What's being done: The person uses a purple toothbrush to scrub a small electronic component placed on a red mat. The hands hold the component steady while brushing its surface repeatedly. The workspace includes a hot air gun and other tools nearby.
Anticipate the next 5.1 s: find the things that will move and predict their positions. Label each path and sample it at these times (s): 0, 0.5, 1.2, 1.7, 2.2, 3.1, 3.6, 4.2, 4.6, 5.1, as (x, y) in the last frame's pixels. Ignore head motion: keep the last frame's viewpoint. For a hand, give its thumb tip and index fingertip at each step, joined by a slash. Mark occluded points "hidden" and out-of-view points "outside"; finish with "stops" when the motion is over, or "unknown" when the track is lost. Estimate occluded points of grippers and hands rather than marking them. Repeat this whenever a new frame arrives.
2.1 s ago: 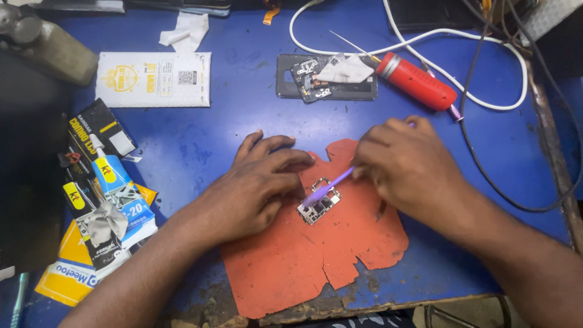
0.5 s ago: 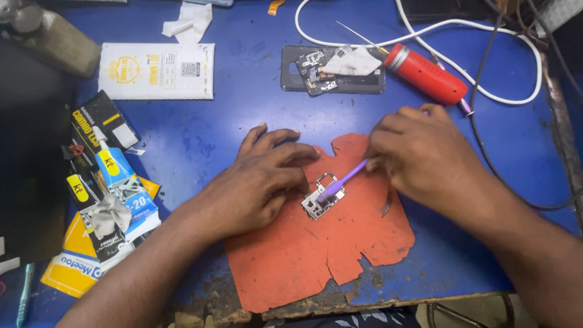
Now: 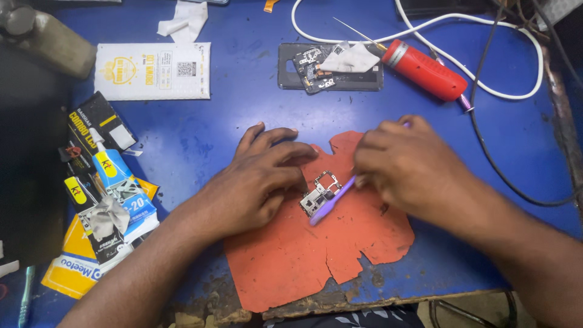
purple toothbrush: (345, 189) (348, 177) (386, 120) (365, 138) (348, 141) (339, 189) (333, 184) (340, 178) (328, 186) (336, 174)
left hand: (278, 193)/(297, 191) (282, 192)/(297, 190) (288, 185)/(311, 171) (300, 182)/(309, 177) (320, 209)/(316, 151) (294, 195)/(317, 173) (296, 197)/(316, 172) (301, 202)/(313, 175) (307, 204)/(311, 175) (306, 206)/(310, 175)
right hand: (374, 178)/(369, 174) (365, 167)/(363, 161) (393, 127)/(399, 116) (384, 131)/(389, 120) (358, 143)/(370, 126) (370, 174)/(355, 171) (374, 182)/(358, 175) (375, 175)/(358, 168) (375, 189)/(349, 179) (368, 183)/(364, 175)

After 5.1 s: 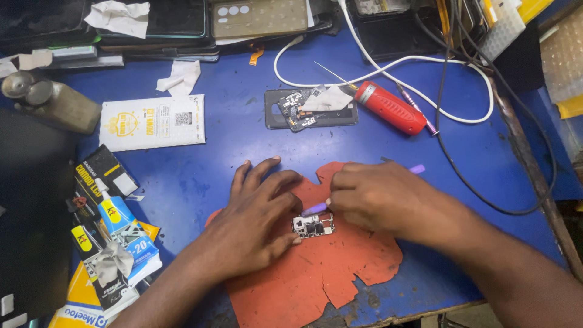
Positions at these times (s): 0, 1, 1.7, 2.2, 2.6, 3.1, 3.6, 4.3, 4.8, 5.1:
purple toothbrush: (320, 208) (313, 223) (322, 208) (321, 213) (319, 213) (325, 211) (313, 221) (327, 211) (319, 217) (320, 217)
right hand: (351, 214)/(346, 207) (346, 226)/(334, 220) (347, 214)/(334, 209) (348, 221)/(336, 215) (343, 221)/(331, 215) (349, 221)/(338, 213) (346, 226)/(332, 217) (356, 221)/(340, 212) (350, 223)/(333, 219) (352, 224)/(332, 219)

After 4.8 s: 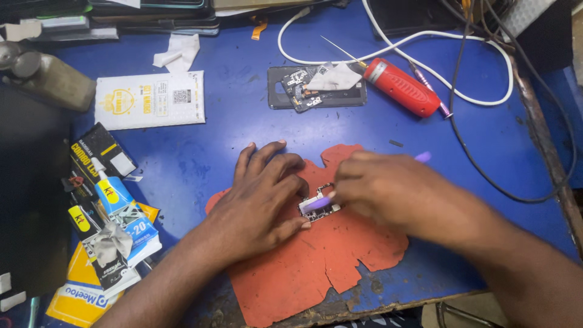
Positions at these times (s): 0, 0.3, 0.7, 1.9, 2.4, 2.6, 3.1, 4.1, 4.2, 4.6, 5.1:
right hand: (353, 209)/(337, 204) (356, 210)/(335, 205) (355, 202)/(345, 195) (354, 205)/(342, 198) (353, 208)/(337, 201) (353, 208)/(339, 200) (352, 205)/(337, 200) (350, 210)/(335, 202) (351, 209)/(335, 202) (353, 206)/(339, 201) (349, 207)/(334, 201)

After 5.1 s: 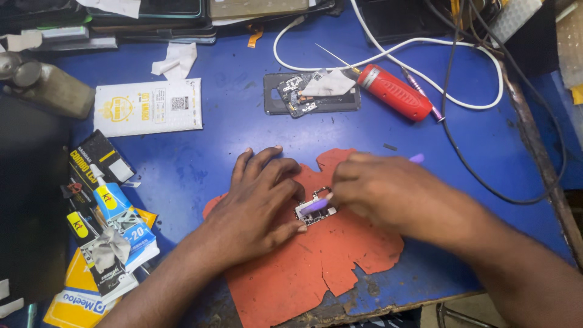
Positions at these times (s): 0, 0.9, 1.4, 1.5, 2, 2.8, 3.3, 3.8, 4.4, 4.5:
purple toothbrush: (321, 204) (316, 207) (313, 208) (315, 208) (313, 207) (321, 198) (312, 209) stops

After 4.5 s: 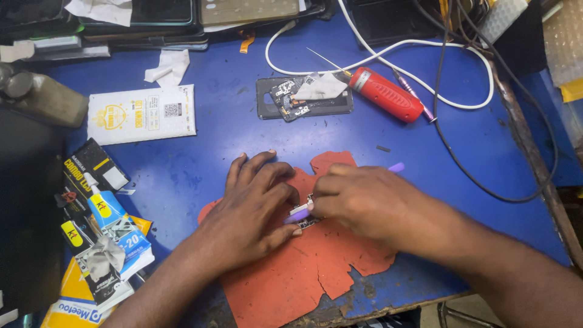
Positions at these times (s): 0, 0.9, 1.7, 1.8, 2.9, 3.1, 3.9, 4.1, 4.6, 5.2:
purple toothbrush: (303, 213) (303, 213) (318, 202) (308, 211) (314, 205) (301, 212) (312, 203) (298, 212) (307, 206) (314, 212)
left hand: (298, 233)/(291, 200) (298, 233)/(292, 199) (297, 234)/(291, 201) (297, 233)/(291, 200) (297, 233)/(292, 199) (297, 233)/(290, 200) (297, 233)/(293, 200) (296, 233)/(290, 200) (295, 236)/(292, 203) (285, 231)/(291, 203)
right hand: (341, 217)/(323, 210) (342, 217)/(323, 208) (346, 212)/(324, 205) (341, 212)/(321, 206) (344, 217)/(326, 211) (337, 210)/(318, 204) (343, 214)/(327, 208) (334, 216)/(321, 210) (339, 219)/(323, 211) (358, 219)/(332, 210)

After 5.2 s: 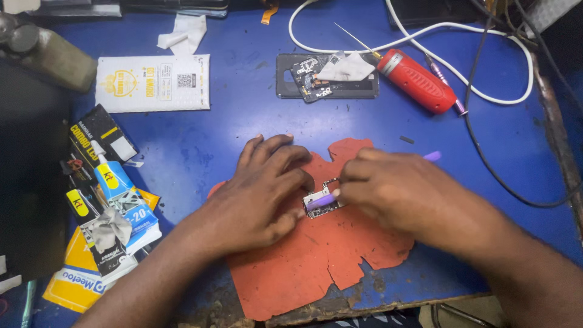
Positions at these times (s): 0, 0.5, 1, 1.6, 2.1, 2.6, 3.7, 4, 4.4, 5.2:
purple toothbrush: (327, 200) (329, 202) (323, 203) (323, 207) (338, 200) (325, 211) (387, 220) (445, 265) (417, 254) (352, 227)
small phone circuit board: (322, 200) (321, 201) (319, 202) (317, 201) (323, 200) (318, 203) (367, 233) (439, 271) (443, 274) (344, 237)
left hand: (297, 217)/(304, 189) (283, 200)/(303, 189) (283, 201)/(304, 188) (289, 200)/(302, 189) (289, 200)/(303, 189) (290, 201)/(303, 190) (342, 225)/(358, 217) (424, 259)/(438, 262) (431, 271)/(444, 274) (317, 236)/(337, 226)
right hand: (373, 209)/(347, 198) (357, 216)/(338, 204) (371, 212)/(357, 201) (361, 214)/(341, 204) (370, 214)/(356, 205) (370, 217)/(344, 209) (418, 229)/(403, 214) (443, 236)/(431, 222) (449, 237)/(439, 224) (397, 243)/(388, 233)

